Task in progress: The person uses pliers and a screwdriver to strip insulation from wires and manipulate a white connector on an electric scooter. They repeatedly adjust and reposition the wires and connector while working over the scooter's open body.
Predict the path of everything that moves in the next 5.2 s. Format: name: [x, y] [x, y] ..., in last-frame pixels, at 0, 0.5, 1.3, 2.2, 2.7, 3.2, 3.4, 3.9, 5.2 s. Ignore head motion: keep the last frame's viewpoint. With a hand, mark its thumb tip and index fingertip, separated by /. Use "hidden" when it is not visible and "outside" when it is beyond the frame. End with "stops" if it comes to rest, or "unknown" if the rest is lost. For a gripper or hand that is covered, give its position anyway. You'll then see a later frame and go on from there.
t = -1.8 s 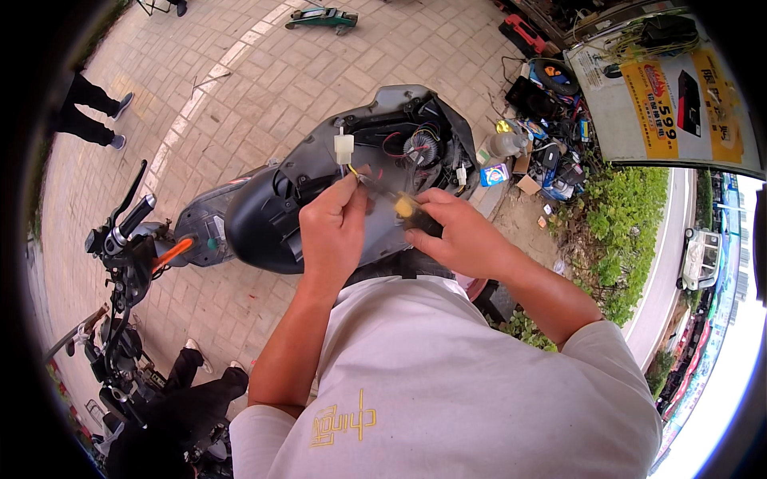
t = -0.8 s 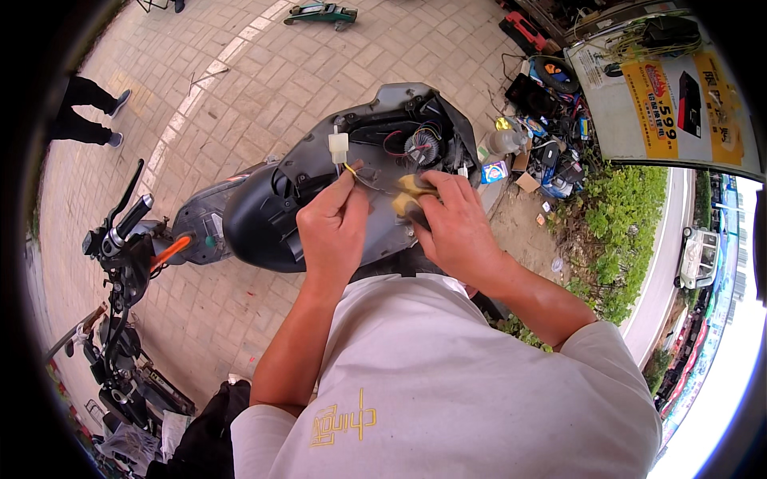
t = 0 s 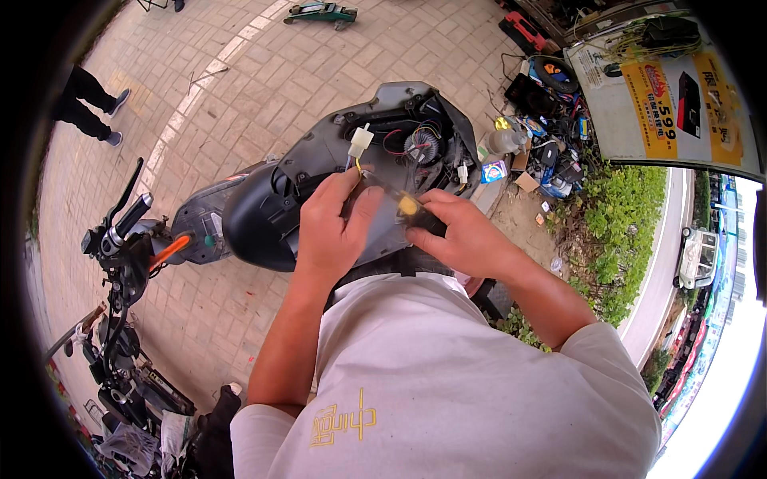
white connector with wires: [360, 144] [371, 142] [376, 161] [383, 170] [365, 143] [364, 144] [362, 144] [359, 143] [364, 148]
left hand: [375, 191]/[366, 176] [401, 189]/[359, 194] [392, 201]/[358, 206] [392, 199]/[351, 210] [345, 182]/[346, 177] stops
right hand: [411, 238]/[415, 221] [414, 237]/[420, 218] [421, 230]/[418, 206] [401, 249]/[408, 245] [408, 232]/[415, 215] [402, 240]/[407, 229] [404, 237]/[401, 219] [404, 235]/[408, 218] [397, 247]/[406, 250]

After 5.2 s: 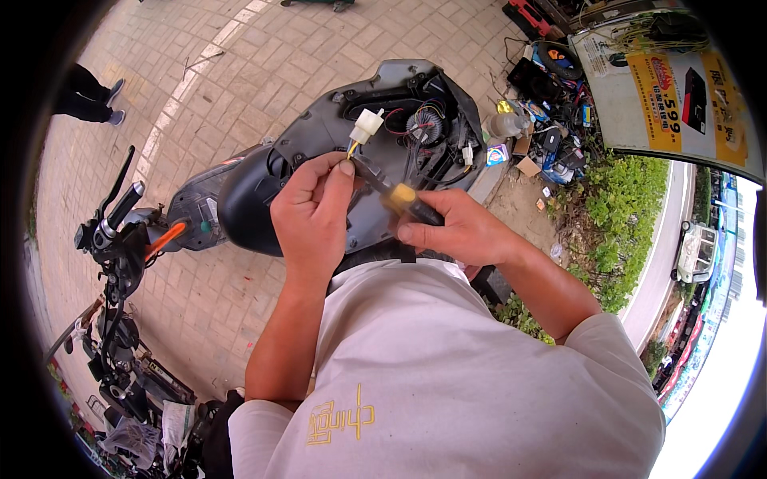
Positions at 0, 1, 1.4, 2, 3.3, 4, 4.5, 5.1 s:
yellow and black pliers: [399, 199] [392, 200] [395, 190] [399, 187] [392, 195] [422, 144] stops
white connector with wires: [366, 127] [362, 125] [353, 117] [353, 119] [352, 122] [372, 123] stops
right hand: [400, 232]/[409, 235] [393, 234]/[387, 238] [399, 225]/[402, 211] [403, 219]/[410, 200] [391, 230]/[397, 226] [458, 159]/[455, 146] [460, 163]/[451, 148] [464, 164]/[454, 148]

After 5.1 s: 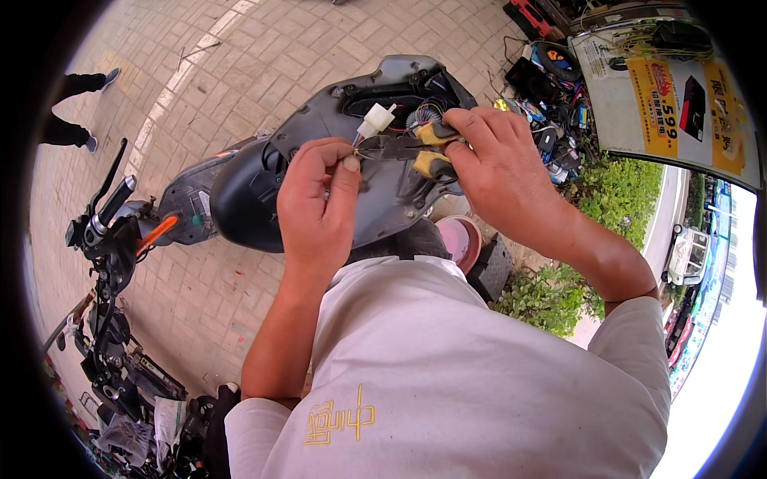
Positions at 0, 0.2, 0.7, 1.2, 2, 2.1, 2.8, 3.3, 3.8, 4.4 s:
yellow and black pliers: [428, 150] [426, 155] [425, 148] [440, 148] [398, 94] [398, 93] [381, 97] [382, 97] [430, 185] [427, 188]
left hand: [349, 161]/[354, 154] [350, 163]/[353, 155] [352, 164]/[351, 158] [349, 163]/[348, 157] [372, 175]/[369, 168] [373, 175]/[374, 168] [368, 168]/[366, 163] [376, 172]/[379, 160] [379, 162]/[381, 151] [375, 167]/[371, 154]
right hand: [467, 166]/[458, 149] [459, 179]/[454, 165] [461, 165]/[457, 148] [449, 175]/[454, 159] [369, 134]/[378, 135] [368, 132]/[375, 132] [361, 140]/[354, 125] [367, 132]/[365, 134] [439, 218]/[447, 198] [437, 218]/[445, 200]

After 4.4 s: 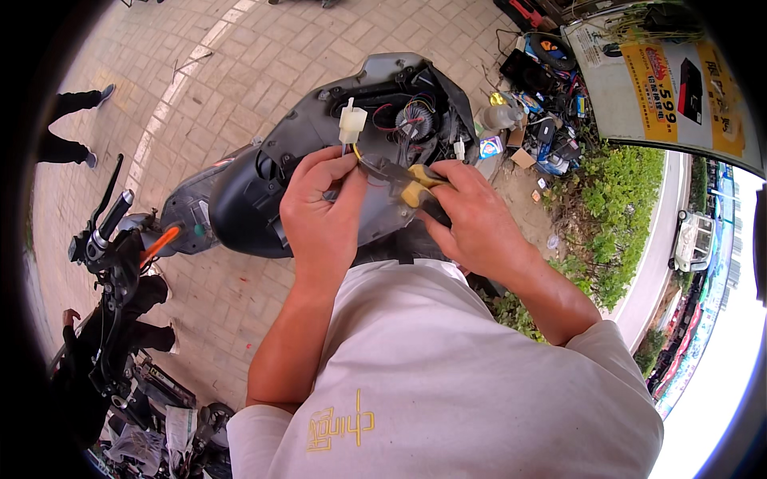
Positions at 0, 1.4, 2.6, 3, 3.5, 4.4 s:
yellow and black pliers: [416, 186] [414, 192] [402, 193] [404, 188] [405, 191] [393, 202]
white connector with wires: [351, 126] [359, 127] [339, 121] [341, 119] [343, 118] [333, 120]
left hand: [361, 167]/[356, 155] [357, 172]/[360, 159] [344, 164]/[346, 153] [346, 164]/[348, 153] [344, 163]/[347, 152] [335, 164]/[336, 149]
right hand: [428, 216]/[435, 197] [418, 224]/[416, 204] [401, 233]/[398, 212] [407, 223]/[405, 198] [406, 227]/[408, 207] [394, 239]/[392, 241]

